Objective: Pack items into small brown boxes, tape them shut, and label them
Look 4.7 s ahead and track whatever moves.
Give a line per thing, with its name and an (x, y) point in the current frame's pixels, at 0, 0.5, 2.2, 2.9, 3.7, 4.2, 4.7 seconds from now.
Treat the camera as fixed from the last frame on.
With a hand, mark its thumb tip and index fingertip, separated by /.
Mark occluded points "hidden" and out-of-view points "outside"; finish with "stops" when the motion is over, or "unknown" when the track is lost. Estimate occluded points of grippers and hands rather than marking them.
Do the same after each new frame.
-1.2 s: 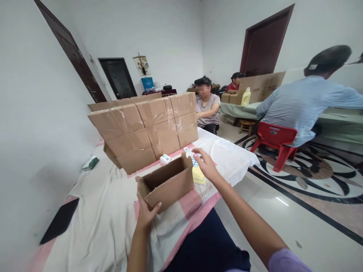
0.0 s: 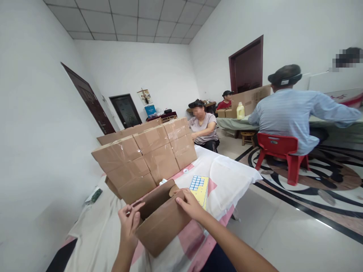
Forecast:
small brown cardboard box: (162, 218) (162, 220) (147, 210) (147, 211) (153, 209) stops
left hand: (138, 210)/(144, 203) (146, 212)/(144, 202) (142, 224)/(135, 208) (146, 224)/(138, 207) (151, 219)/(146, 204) stops
right hand: (176, 198)/(174, 196) (177, 197)/(176, 182) (166, 183)/(167, 182) (167, 183)/(167, 183) (169, 186)/(172, 189) (171, 183)/(174, 184) (170, 186)/(173, 181)

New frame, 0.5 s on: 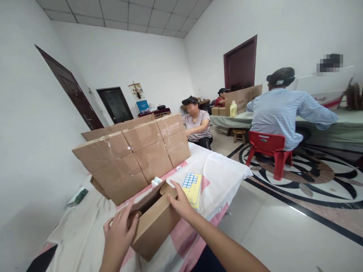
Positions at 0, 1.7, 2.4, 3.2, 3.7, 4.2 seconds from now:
small brown cardboard box: (154, 221) (137, 211) (138, 212) (145, 210) stops
left hand: (136, 214)/(134, 203) (132, 227)/(124, 209) (136, 226)/(128, 208) (143, 220)/(137, 205) stops
right hand: (170, 196)/(169, 181) (159, 182)/(160, 181) (160, 182)/(160, 182) (162, 185)/(165, 188) (164, 181)/(167, 182) (163, 184)/(167, 180)

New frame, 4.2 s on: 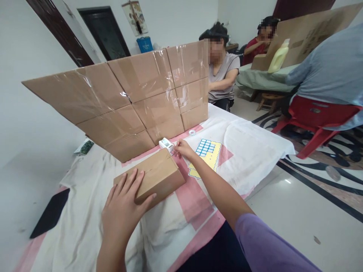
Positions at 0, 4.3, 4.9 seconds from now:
small brown cardboard box: (152, 180) (146, 191) (152, 185)
right hand: (173, 149)/(178, 144) (157, 172)/(156, 160) (144, 174)/(141, 163)

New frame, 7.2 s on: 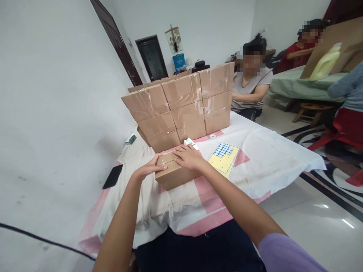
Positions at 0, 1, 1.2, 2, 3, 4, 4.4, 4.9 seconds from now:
yellow sheet of blue-bordered labels: (223, 158) (223, 158) (223, 158) (223, 158) (221, 154) (209, 145) (211, 144) (217, 143)
left hand: (168, 166)/(166, 158) (160, 153)/(153, 146) unknown
right hand: (175, 159)/(173, 153) (223, 155)/(227, 147) (223, 155)/(228, 146) (224, 154)/(229, 147) (230, 149)/(233, 148) (218, 143)/(215, 137) (219, 146)/(216, 139) (221, 142)/(216, 143)

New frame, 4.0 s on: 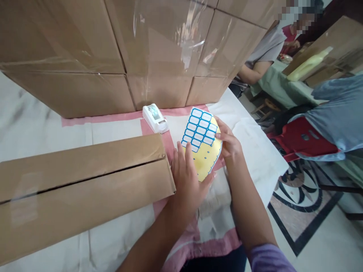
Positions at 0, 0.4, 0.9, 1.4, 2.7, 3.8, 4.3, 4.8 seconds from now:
yellow sheet of blue-bordered labels: (201, 142) (207, 143) (219, 145) (218, 149) (218, 153) (222, 161) stops
small white label sticker: hidden hidden hidden hidden (204, 158) (202, 164) (218, 179) (190, 168)
left hand: (215, 171)/(191, 144) (218, 172)/(190, 140) (207, 170)/(188, 138) unknown
right hand: (213, 136)/(207, 119) (218, 148)/(213, 127) (229, 143)/(212, 137) (215, 162)/(205, 158) (212, 156)/(208, 140) (218, 141)/(220, 130) (223, 170)/(215, 178) (194, 169)/(192, 171)

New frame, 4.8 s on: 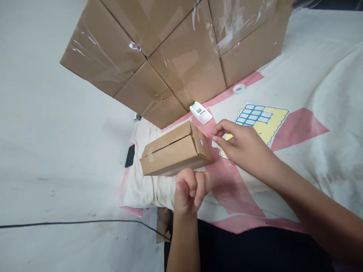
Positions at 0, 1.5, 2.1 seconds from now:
small white label sticker: (211, 138) (202, 143) (203, 142)
left hand: (175, 183)/(189, 193) (167, 156)/(168, 142) (168, 155)/(170, 141)
right hand: (215, 138)/(214, 139) (207, 143)/(204, 148) (207, 143)/(203, 149)

